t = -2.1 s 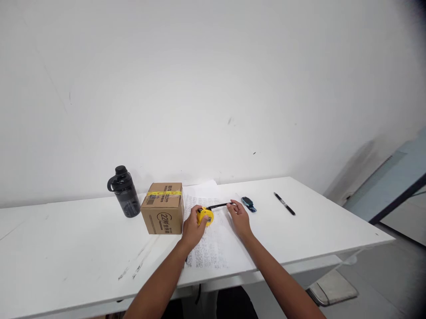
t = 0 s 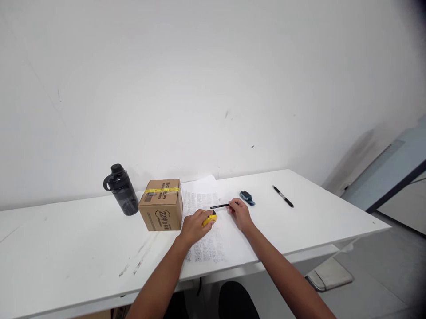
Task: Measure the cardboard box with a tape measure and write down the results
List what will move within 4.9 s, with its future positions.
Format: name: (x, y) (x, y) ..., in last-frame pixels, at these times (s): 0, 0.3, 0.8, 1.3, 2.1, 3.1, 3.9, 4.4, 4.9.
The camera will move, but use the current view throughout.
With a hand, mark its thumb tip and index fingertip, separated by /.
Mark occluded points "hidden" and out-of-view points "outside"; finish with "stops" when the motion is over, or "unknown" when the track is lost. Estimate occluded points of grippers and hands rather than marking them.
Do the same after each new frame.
yellow tape measure: (209, 219) (205, 219) (204, 218) (202, 229) (203, 278) (134, 217) (148, 215) (190, 215) (162, 216)
small cardboard box with yellow tape: (162, 206) (162, 206) (162, 206) (162, 206) (162, 213) (166, 241) (171, 239) (168, 231) (170, 234)
left hand: (211, 222)/(213, 213) (208, 220)/(207, 213) (207, 220)/(207, 209) (200, 239)/(167, 212) (149, 205)/(150, 204) (146, 232)/(142, 219) (143, 229)/(139, 216) stops
right hand: (227, 202)/(231, 204) (227, 199)/(230, 199) (220, 202)/(222, 199) (216, 239)/(202, 216) (199, 293)/(195, 252) (131, 224)/(121, 213) (146, 225)/(138, 215) (188, 224)/(182, 216) (158, 225)/(151, 217)

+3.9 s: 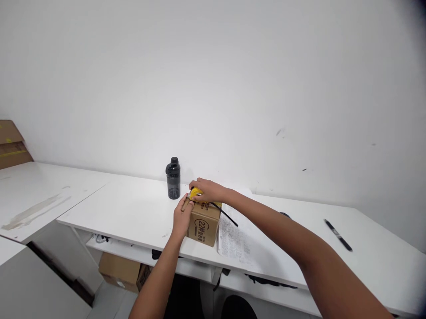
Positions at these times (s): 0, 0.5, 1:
yellow tape measure: (196, 193) (229, 203) (206, 197)
right hand: (195, 198)/(190, 191) (228, 208)/(223, 202) (204, 201)/(199, 195)

